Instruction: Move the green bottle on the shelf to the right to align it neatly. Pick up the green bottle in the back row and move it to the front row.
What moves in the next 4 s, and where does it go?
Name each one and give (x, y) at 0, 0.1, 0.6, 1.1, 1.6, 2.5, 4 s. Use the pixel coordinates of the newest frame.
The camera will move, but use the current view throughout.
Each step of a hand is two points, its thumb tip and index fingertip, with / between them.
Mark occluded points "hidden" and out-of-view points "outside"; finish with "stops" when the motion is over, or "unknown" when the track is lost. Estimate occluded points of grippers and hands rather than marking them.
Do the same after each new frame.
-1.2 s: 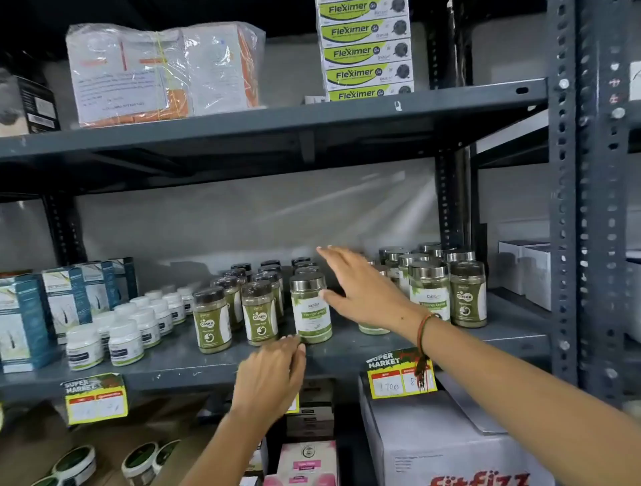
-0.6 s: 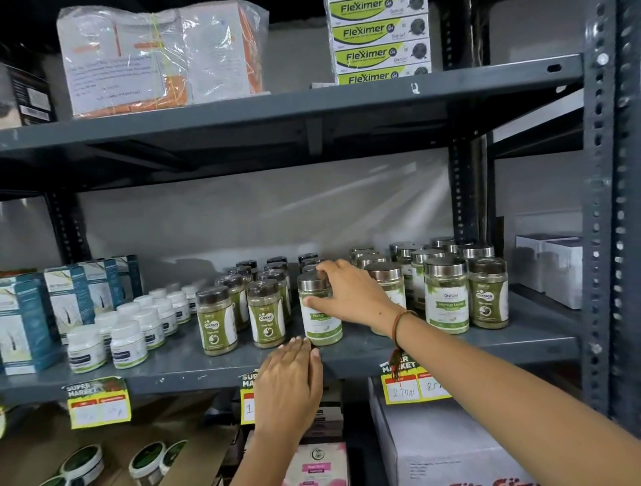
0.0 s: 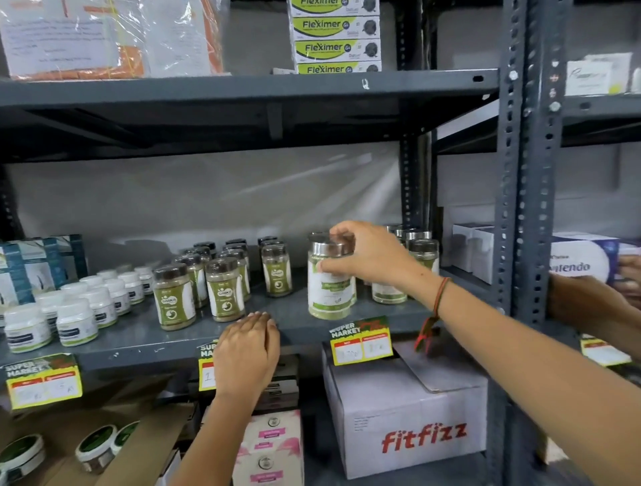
silver-lidded jar with white and green label: (330, 279) (364, 275) (467, 265) (459, 270) stops
dark-lidded jar with olive green label: (424, 263) (424, 263) (424, 263) (424, 263) (424, 263) (407, 209) (274, 284)
right hand: (316, 264)/(328, 234) (348, 261)/(361, 238) (442, 255)/(475, 246) (439, 257)/(473, 249) (417, 247)/(431, 211) (395, 212)/(403, 179) (270, 263)/(273, 225)

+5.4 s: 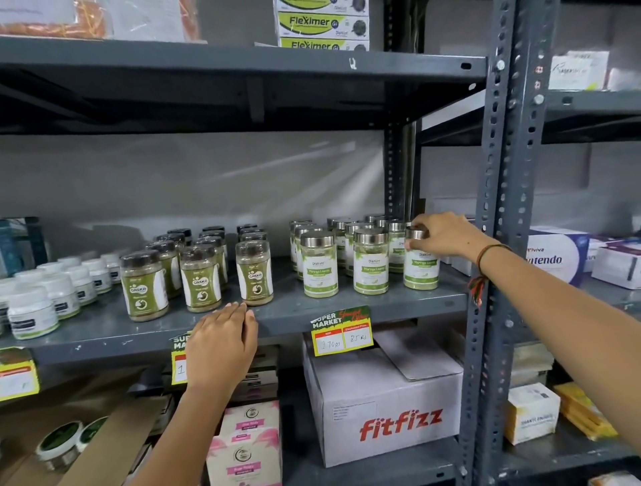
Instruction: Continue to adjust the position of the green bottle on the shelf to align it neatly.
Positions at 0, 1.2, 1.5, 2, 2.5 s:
right hand: (405, 244)/(414, 225) (359, 250)/(362, 226) (337, 233)/(349, 201) (239, 264)/(243, 234) (241, 267)/(250, 237)

